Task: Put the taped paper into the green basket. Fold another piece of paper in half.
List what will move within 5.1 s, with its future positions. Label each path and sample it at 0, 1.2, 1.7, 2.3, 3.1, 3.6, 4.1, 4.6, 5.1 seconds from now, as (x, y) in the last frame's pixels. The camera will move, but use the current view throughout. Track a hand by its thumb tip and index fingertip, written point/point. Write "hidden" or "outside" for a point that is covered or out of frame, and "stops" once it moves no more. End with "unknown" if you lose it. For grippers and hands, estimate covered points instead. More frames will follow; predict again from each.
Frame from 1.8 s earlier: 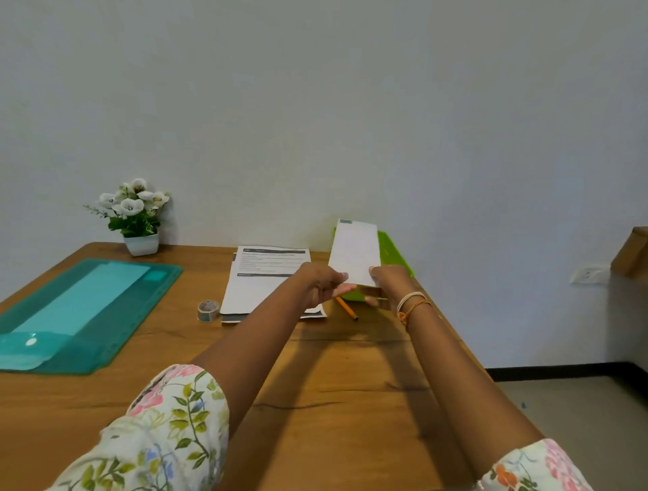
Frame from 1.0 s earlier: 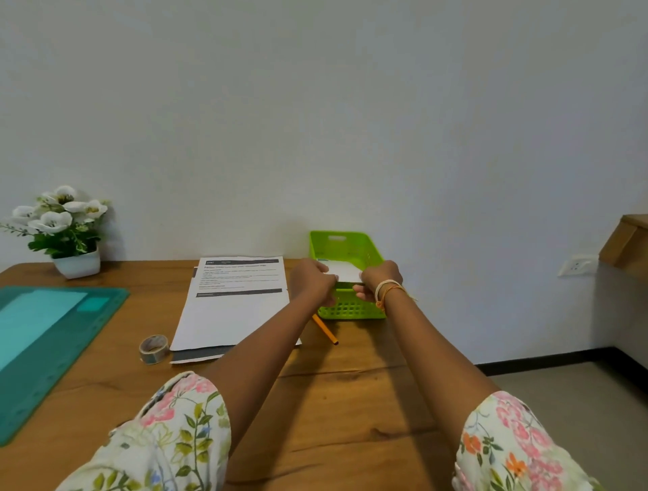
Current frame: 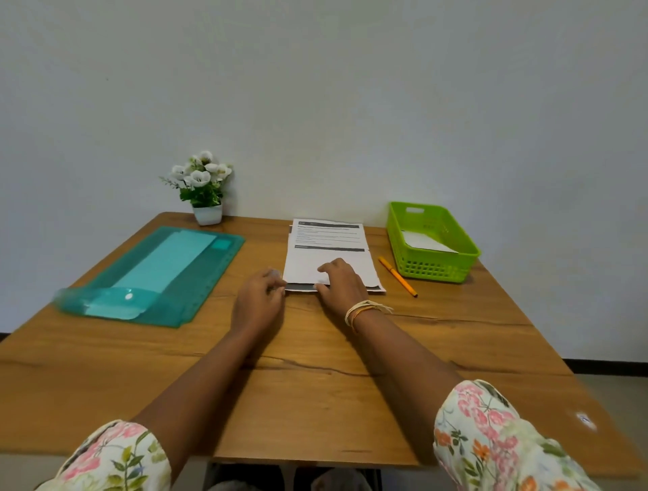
printed paper sheet: (329, 253) (333, 293) (314, 316) (320, 326) (323, 339) (317, 334) (331, 339) (330, 335) (320, 332)
left hand: (281, 287)/(286, 280) (271, 284)/(282, 299) (242, 305)/(238, 302) (232, 282)/(250, 292) (284, 315)/(270, 313) (280, 306)/(270, 317) (312, 319)/(313, 324) (311, 322)/(305, 317) (288, 309)/(292, 296)
right hand: (316, 282)/(320, 266) (306, 317)/(303, 316) (289, 319)/(293, 301) (294, 323)/(309, 305) (310, 324)/(307, 310) (309, 324)/(306, 315) (326, 305)/(325, 316) (347, 317)/(346, 308) (334, 315)/(336, 308)

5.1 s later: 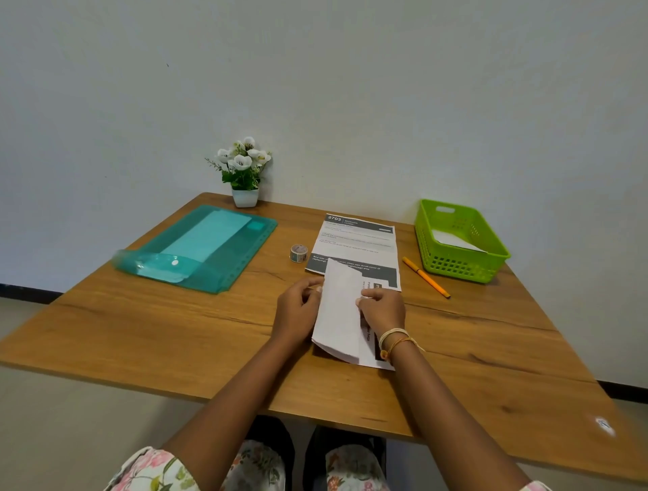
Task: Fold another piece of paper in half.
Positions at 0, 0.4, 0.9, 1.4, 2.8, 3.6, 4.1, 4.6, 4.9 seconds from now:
printed paper sheet: (343, 316) (350, 320) (368, 323) (366, 313) (368, 308) (381, 307) (387, 308) stops
teal plastic folder: (200, 247) (200, 247) (200, 247) (200, 247) (200, 247) (200, 247) (200, 247) (222, 247) (220, 246)
left hand: (317, 288)/(322, 277) (328, 289)/(332, 270) (349, 313)/(354, 302) (343, 314)/(343, 289) (346, 314)/(347, 289) (294, 305)/(295, 283) (256, 295)/(250, 277) (212, 277)/(225, 260) (196, 262)/(207, 252)
right hand: (360, 300)/(361, 294) (354, 272)/(348, 294) (384, 307)/(379, 313) (353, 305)/(349, 289) (349, 312)/(354, 288) (327, 310)/(332, 284) (282, 284)/(275, 272) (243, 284)/(250, 259) (250, 284)/(243, 277)

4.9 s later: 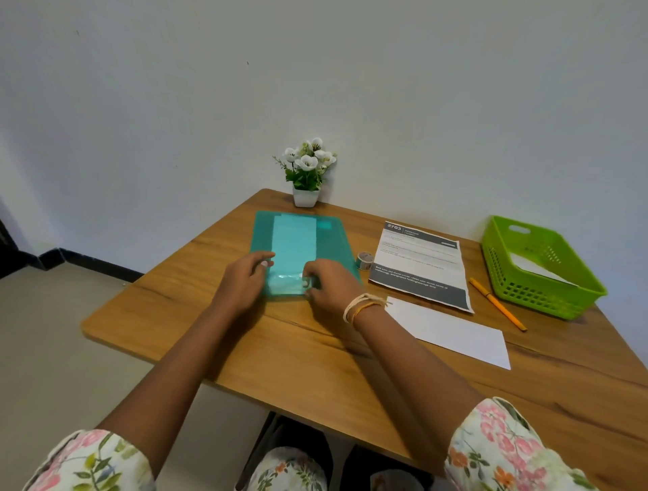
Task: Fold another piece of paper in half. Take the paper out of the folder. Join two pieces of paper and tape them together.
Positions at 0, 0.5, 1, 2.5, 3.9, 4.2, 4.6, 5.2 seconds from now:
teal plastic folder: (298, 251) (299, 258) (296, 259) (296, 251) (280, 243) stops
white envelope with yellow-strip flap: hidden hidden (292, 256) (380, 248) (353, 276) (361, 275) stops
left hand: (263, 261)/(273, 252) (270, 282)/(270, 273) (264, 270)/(268, 267) (298, 285)/(300, 266) (365, 322)/(363, 293) (362, 306)/(363, 295) (360, 305)/(362, 298) (368, 317)/(369, 308)
right hand: (312, 289)/(306, 282) (318, 295)/(320, 298) (305, 274)/(308, 272) (440, 263)/(462, 239) (376, 318)/(389, 310) (375, 314)/(394, 304) (416, 328)/(423, 299) (447, 298)/(444, 300)

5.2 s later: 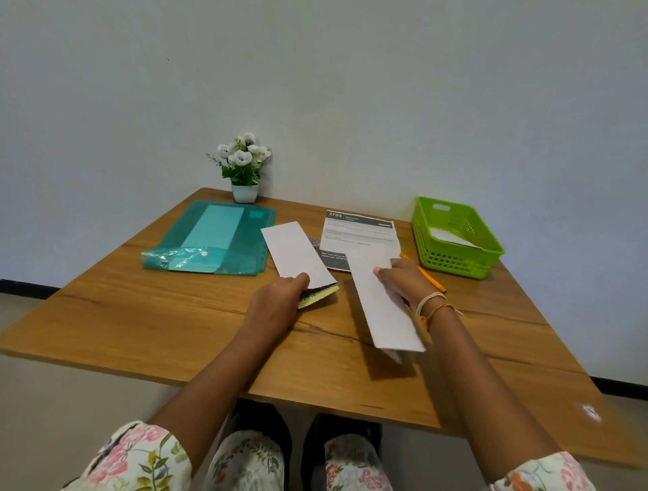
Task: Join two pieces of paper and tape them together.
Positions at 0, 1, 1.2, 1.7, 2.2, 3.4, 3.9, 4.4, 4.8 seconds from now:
printed paper sheet: (383, 301) (358, 333) (342, 331) (333, 331) (328, 310) (337, 311) (325, 304) (320, 303) hidden
white envelope with yellow-strip flap: (298, 258) (290, 257) (291, 257) (291, 259) (267, 262) (287, 268) (291, 266) (288, 264) (293, 266)
left hand: (306, 296)/(305, 287) (301, 297)/(305, 288) (304, 299)/(309, 289) (305, 291)/(307, 287) (302, 291)/(307, 277) (308, 300)/(316, 295) (305, 294)/(310, 289) stops
right hand: (374, 270)/(372, 272) (340, 301)/(348, 297) (325, 307)/(337, 302) (325, 318)/(342, 315) (333, 310)/(339, 307) (333, 293)/(343, 296) (343, 294)/(342, 294) (330, 303)/(332, 292) (325, 300)/(332, 291)

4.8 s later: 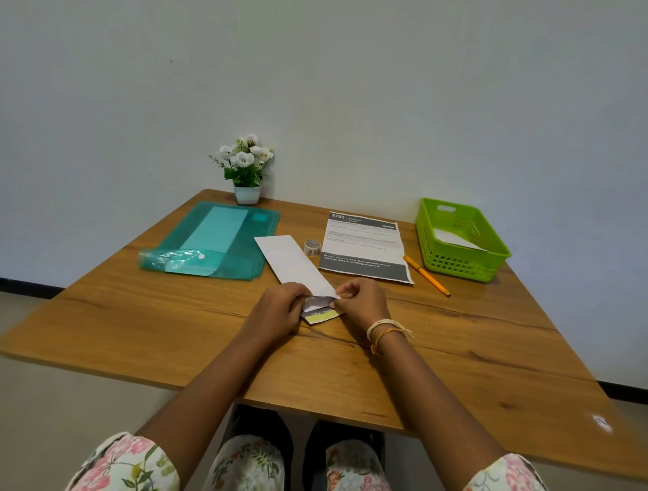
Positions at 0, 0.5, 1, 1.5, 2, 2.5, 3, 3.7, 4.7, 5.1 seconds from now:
white envelope with yellow-strip flap: (294, 269) (298, 274) (299, 273) (296, 271) (297, 276) (286, 260) (310, 256) (324, 282) (336, 273) (336, 273)
small patterned tape roll: (312, 247) (312, 247) (312, 247) (312, 247) (312, 247) (312, 247) (312, 247) (312, 247) (339, 233) (377, 250)
left hand: (302, 298)/(310, 291) (306, 304)/(311, 295) (309, 302)/(313, 293) (309, 312)/(322, 301) (315, 328)/(317, 297) (305, 303)/(298, 276) (267, 270)/(274, 273) (281, 265)/(272, 268) (333, 251)/(330, 248) (362, 282)/(358, 278)
right hand: (326, 304)/(333, 294) (342, 315)/(332, 305) (340, 305)/(338, 305) (321, 316)/(318, 310) (330, 303)/(337, 305) (304, 288)/(312, 297) (348, 257)/(356, 249) (373, 292)/(381, 286) (373, 292)/(381, 284) (378, 282)/(385, 270)

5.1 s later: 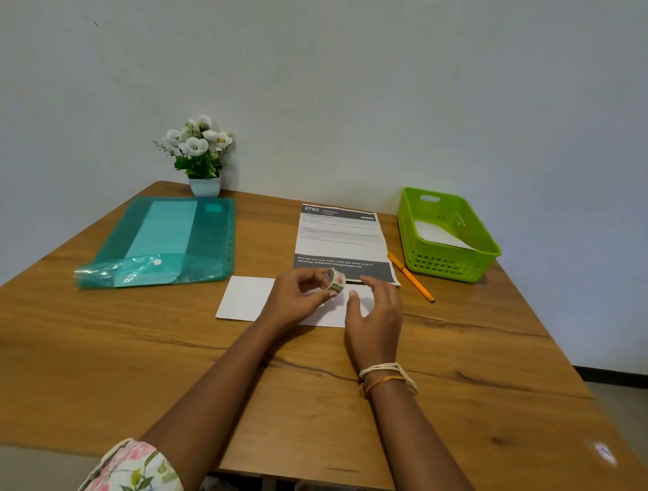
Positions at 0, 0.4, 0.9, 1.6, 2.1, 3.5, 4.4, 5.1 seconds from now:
small patterned tape roll: (335, 281) (331, 288) (336, 284) (331, 289) (333, 286) (332, 294) stops
left hand: (334, 294)/(329, 289) (333, 299)/(331, 294) (328, 297)/(329, 289) (323, 301)/(325, 294) (333, 299)/(330, 296) (344, 304)/(337, 259) (333, 302)/(332, 296) (329, 298)/(330, 290)
right hand: (352, 293)/(360, 279) (345, 295)/(342, 283) (362, 286)/(359, 282) (368, 283)/(365, 284) (357, 286)/(356, 281) (348, 290)/(355, 277) (346, 293)/(350, 284) (354, 283)/(351, 283)

